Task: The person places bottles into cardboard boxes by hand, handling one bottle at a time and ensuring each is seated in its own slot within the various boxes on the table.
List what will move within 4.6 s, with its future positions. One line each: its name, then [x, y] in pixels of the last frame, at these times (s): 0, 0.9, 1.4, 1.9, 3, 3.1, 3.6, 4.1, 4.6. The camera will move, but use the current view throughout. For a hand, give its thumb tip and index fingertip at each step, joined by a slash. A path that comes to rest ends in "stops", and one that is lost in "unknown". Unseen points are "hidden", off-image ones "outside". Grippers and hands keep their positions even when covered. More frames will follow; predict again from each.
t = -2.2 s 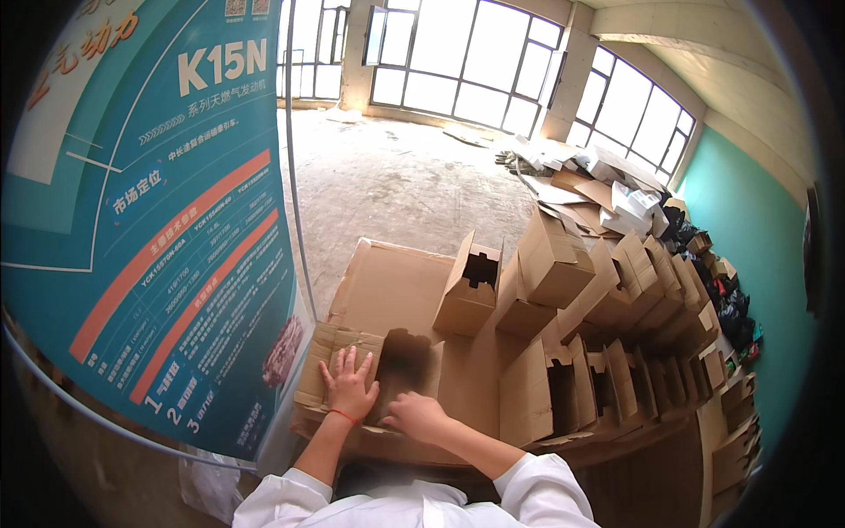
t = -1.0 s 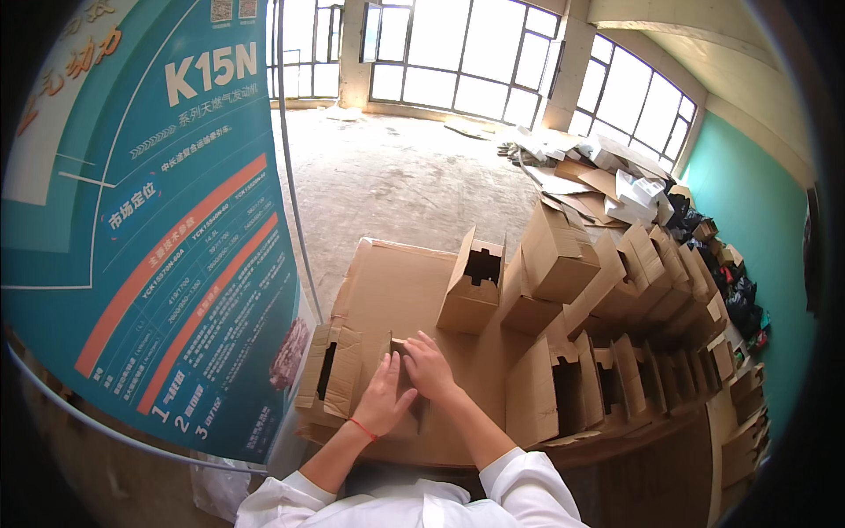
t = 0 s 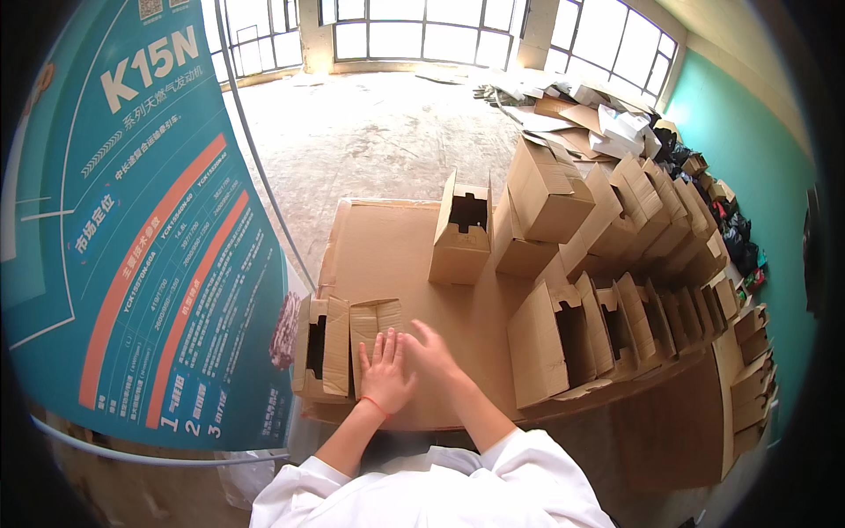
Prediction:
brown cardboard box: [554, 343] [448, 348] [449, 347] [458, 354] [454, 353] [459, 356] [464, 349] [464, 352] [462, 361]
brown cardboard box: [614, 330] [614, 330] [614, 330] [614, 330] [577, 353] [581, 349] [566, 343] stops
clear plastic bottle with green cap: hidden hidden hidden hidden hidden hidden hidden [580, 345] [520, 349]
left hand: [415, 375]/[401, 336] [415, 352]/[403, 327] [404, 356]/[398, 321] [432, 373]/[411, 327] [426, 373]/[411, 329] [429, 376]/[415, 334] [439, 379]/[426, 338] stops
right hand: [405, 337]/[419, 316] [413, 364]/[414, 344] [417, 419]/[410, 383] [481, 370]/[501, 342] [553, 362]/[556, 364] [567, 350]/[562, 347] [528, 387]/[531, 379] [576, 355]/[581, 338] [560, 362]/[581, 344]

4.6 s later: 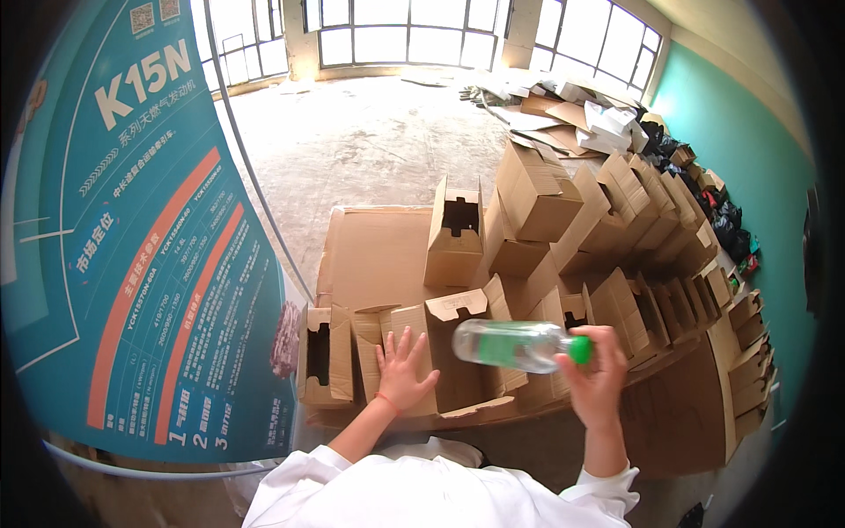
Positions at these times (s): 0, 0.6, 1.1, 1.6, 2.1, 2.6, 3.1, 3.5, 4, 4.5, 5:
brown cardboard box: [462, 360] [463, 353] [464, 348] [468, 344] [461, 345] [457, 343] [436, 336] [440, 345] stops
brown cardboard box: [561, 330] [561, 330] [561, 330] [561, 330] [561, 330] [561, 330] [561, 330] [548, 341] [508, 331] [519, 340] [526, 344]
clear plastic bottle with green cap: [518, 346] [464, 363] [467, 350] hidden hidden hidden hidden hidden hidden hidden hidden
right hand: [557, 356]/[575, 338] [469, 402]/[473, 383] [482, 384]/[477, 342] [461, 357]/[455, 311] [502, 346]/[505, 330] [483, 370]/[487, 346] [481, 373]/[491, 345] [528, 357]/[537, 371] [489, 360]/[491, 354] [530, 349]/[527, 358] [524, 339]/[523, 335]

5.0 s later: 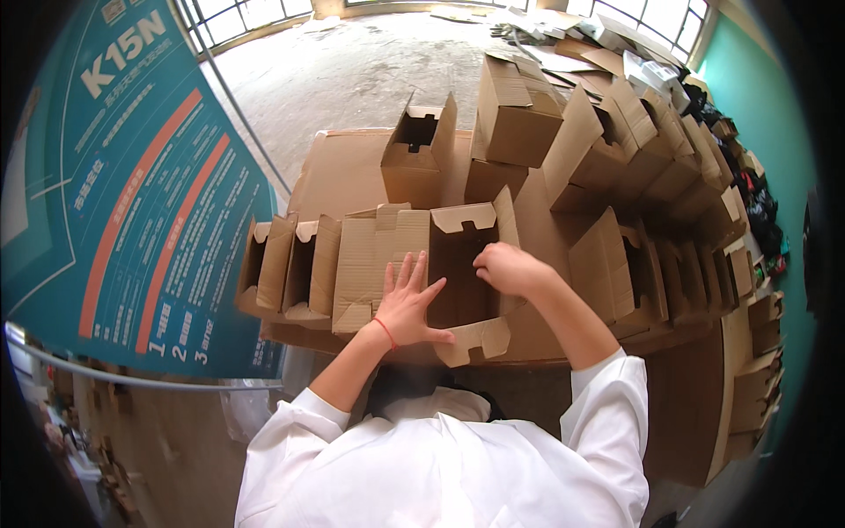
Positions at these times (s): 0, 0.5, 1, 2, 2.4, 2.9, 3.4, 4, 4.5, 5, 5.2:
clear plastic bottle with green cap: hidden hidden hidden hidden hidden hidden hidden hidden hidden [626, 259] [524, 271]
left hand: [451, 340]/[443, 279] [449, 343]/[440, 298] [444, 347]/[434, 316] [446, 344]/[424, 329] [449, 346]/[425, 333] [447, 344]/[427, 329] [445, 344]/[424, 330] [450, 344]/[429, 329] [452, 343]/[431, 326] [448, 345]/[432, 322] [448, 342]/[440, 272]
right hand: [478, 274]/[479, 269] [482, 226]/[476, 196] [482, 207]/[498, 178] [514, 218]/[527, 199] [623, 303]/[635, 299] [584, 289]/[593, 290] [615, 295]/[608, 309] [572, 313]/[579, 314] [585, 298]/[598, 295] [649, 289]/[675, 246] [542, 295]/[561, 241]

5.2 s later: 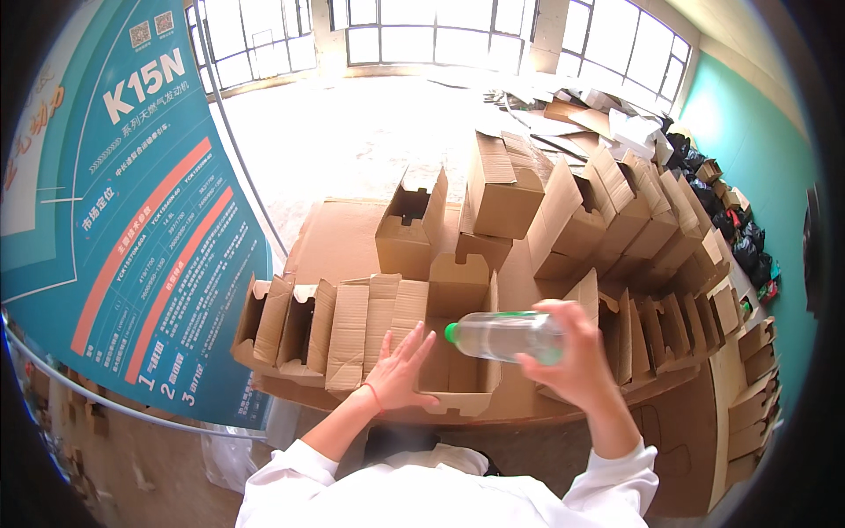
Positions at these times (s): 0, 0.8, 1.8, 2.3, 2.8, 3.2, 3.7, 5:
brown cardboard box: [458, 338] [461, 348] [470, 335] [462, 337] [432, 347] stops
brown cardboard box: [597, 327] [597, 327] [597, 327] [597, 327] [597, 327] [597, 327] [597, 327] [511, 347]
clear plastic bottle with green cap: [508, 337] [454, 352] hidden hidden hidden hidden hidden hidden
left hand: [437, 401]/[432, 337] [430, 413]/[444, 360] [485, 395]/[473, 344] [480, 396]/[472, 347] [422, 293]/[402, 264] [419, 306]/[399, 287] [475, 362]/[470, 334] [469, 354]/[482, 329]
right hand: [524, 357]/[542, 310] [480, 362]/[489, 350] [494, 299]/[499, 278] [481, 340]/[487, 322] [454, 347]/[464, 325] [451, 349]/[462, 327] [546, 350]/[583, 321] [540, 360]/[547, 346]

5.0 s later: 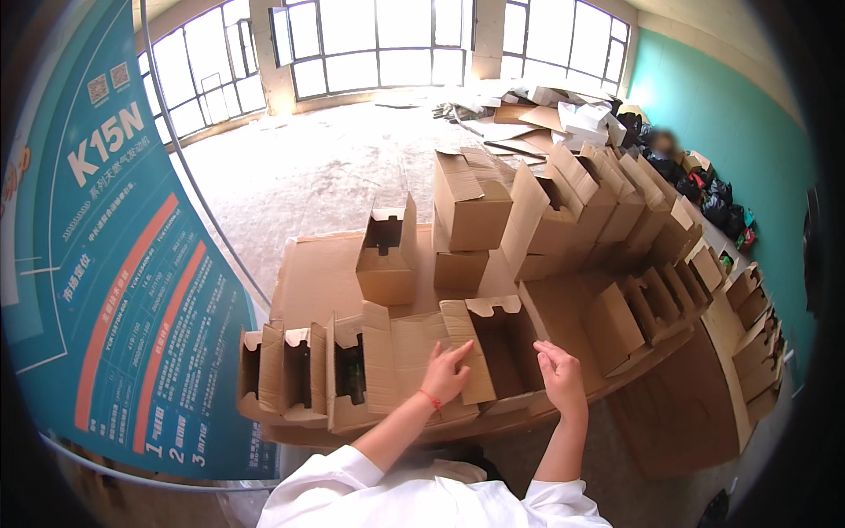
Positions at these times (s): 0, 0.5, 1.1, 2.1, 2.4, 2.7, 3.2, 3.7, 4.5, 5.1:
clear plastic bottle with green cap: hidden hidden hidden hidden hidden hidden hidden [624, 302] [501, 365] [495, 360]
left hand: [465, 367]/[472, 341] [470, 374]/[468, 345] [501, 408]/[483, 365] unknown
right hand: [535, 357]/[538, 343] [516, 388]/[541, 344] [635, 319]/[634, 312] [610, 355]/[613, 356] [615, 329]/[617, 335] [610, 358]/[616, 358] [619, 334]/[633, 316] [642, 315]/[653, 277] [521, 391]/[516, 383] [553, 399]/[546, 345]

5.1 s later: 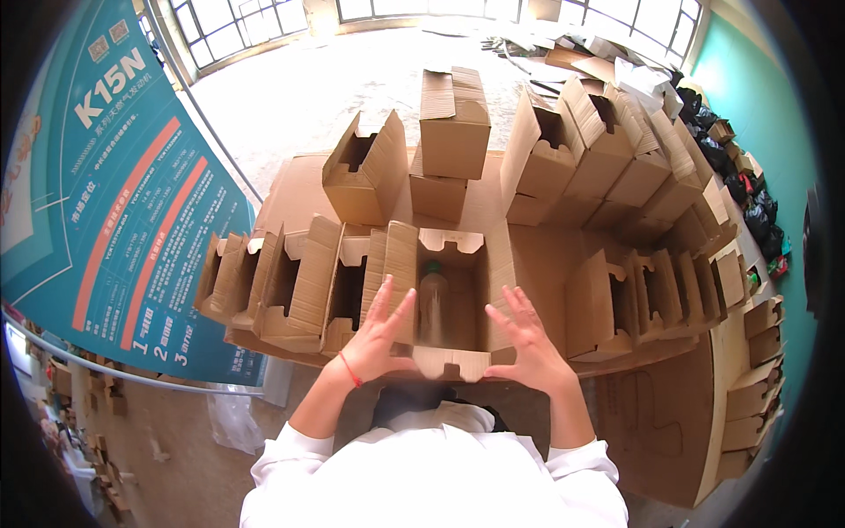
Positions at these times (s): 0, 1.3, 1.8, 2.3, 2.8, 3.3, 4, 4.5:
brown cardboard box: [452, 301] [439, 298] stops
brown cardboard box: [601, 309] [601, 309] [586, 303] [503, 316] [520, 319] [523, 315] [533, 318] [531, 311]
left hand: [413, 363]/[414, 290] [473, 331]/[468, 291] unknown
right hand: [491, 369]/[492, 302] [493, 324]/[504, 291] [573, 322]/[577, 330] [481, 349]/[489, 353] [527, 351]/[526, 361] [521, 358]/[522, 318] [515, 264]/[521, 254] [504, 271]/[505, 264]

